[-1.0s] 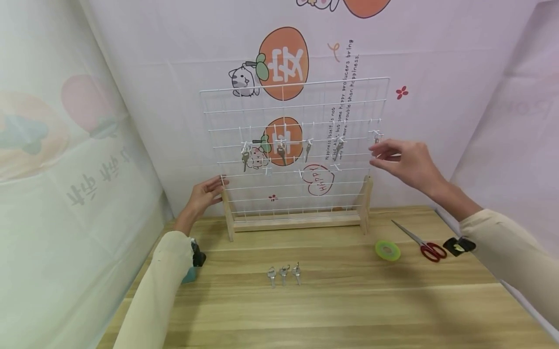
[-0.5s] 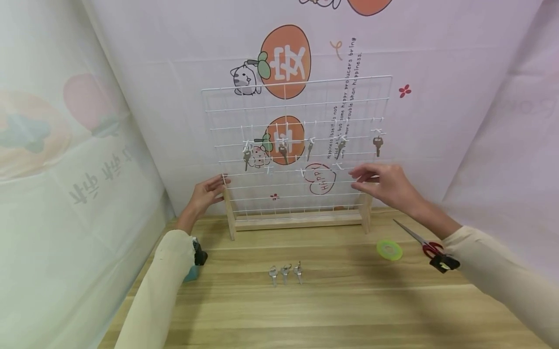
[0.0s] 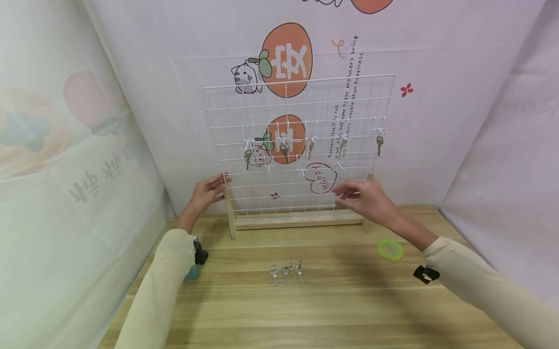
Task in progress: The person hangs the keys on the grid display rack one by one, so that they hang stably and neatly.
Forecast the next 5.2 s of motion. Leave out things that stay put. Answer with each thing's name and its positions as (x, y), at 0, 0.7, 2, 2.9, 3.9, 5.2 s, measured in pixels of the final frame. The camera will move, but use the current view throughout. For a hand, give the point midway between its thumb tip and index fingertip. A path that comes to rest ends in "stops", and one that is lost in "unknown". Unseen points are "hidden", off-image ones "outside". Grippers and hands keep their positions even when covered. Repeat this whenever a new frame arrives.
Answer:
silver key with ring: (273, 273) (273, 273) (273, 273) (273, 275) (271, 231) (270, 178)
right hand: (340, 199) (315, 224) (277, 261) (277, 269) (277, 223) (275, 172)

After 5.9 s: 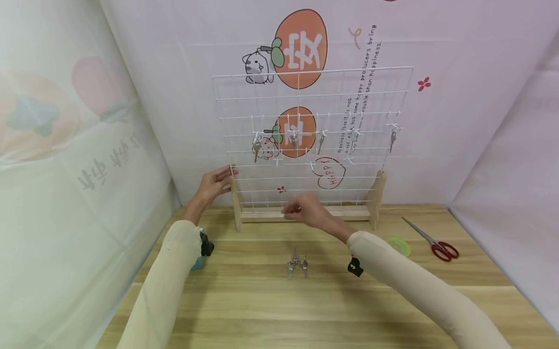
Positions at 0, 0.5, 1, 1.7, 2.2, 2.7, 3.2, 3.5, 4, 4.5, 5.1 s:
silver key with ring: (295, 258) (295, 258) (295, 257) (294, 258) (293, 248) (290, 226) (282, 192) (280, 178) (279, 174) stops
right hand: (289, 216) (299, 244) (302, 252) (299, 253) (297, 240) (295, 221) (288, 185) (286, 172) (284, 166) (289, 179) (298, 213)

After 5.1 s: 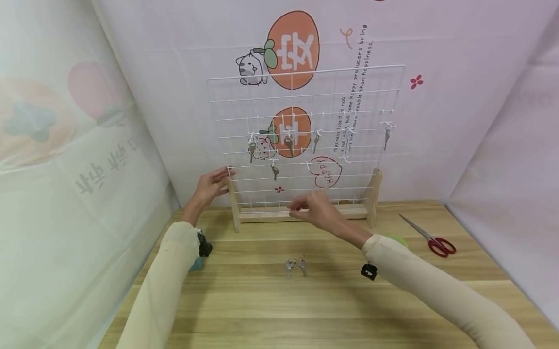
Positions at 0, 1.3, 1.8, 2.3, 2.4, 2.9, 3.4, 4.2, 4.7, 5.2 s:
silver key with ring: (289, 267) (289, 266) (289, 264) (292, 247) (295, 244) (303, 211) (312, 181) (309, 176) stops
right hand: (294, 213) (299, 261) (295, 255) (295, 238) (297, 233) (307, 204) (317, 172) (315, 168) (318, 170) (325, 183)

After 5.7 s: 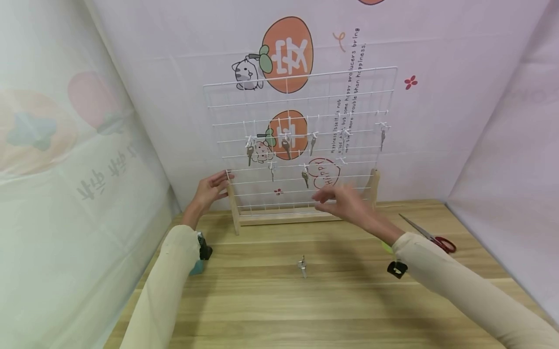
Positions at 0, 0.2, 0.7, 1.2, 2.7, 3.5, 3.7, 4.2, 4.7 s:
silver key with ring: (303, 267) (303, 267) (303, 267) (302, 266) (325, 242) (342, 206) (345, 195) (347, 175) (344, 172)
right hand: (320, 205) (317, 214) (312, 239) (310, 253) (329, 234) (350, 197) (353, 187) (355, 167) (353, 162)

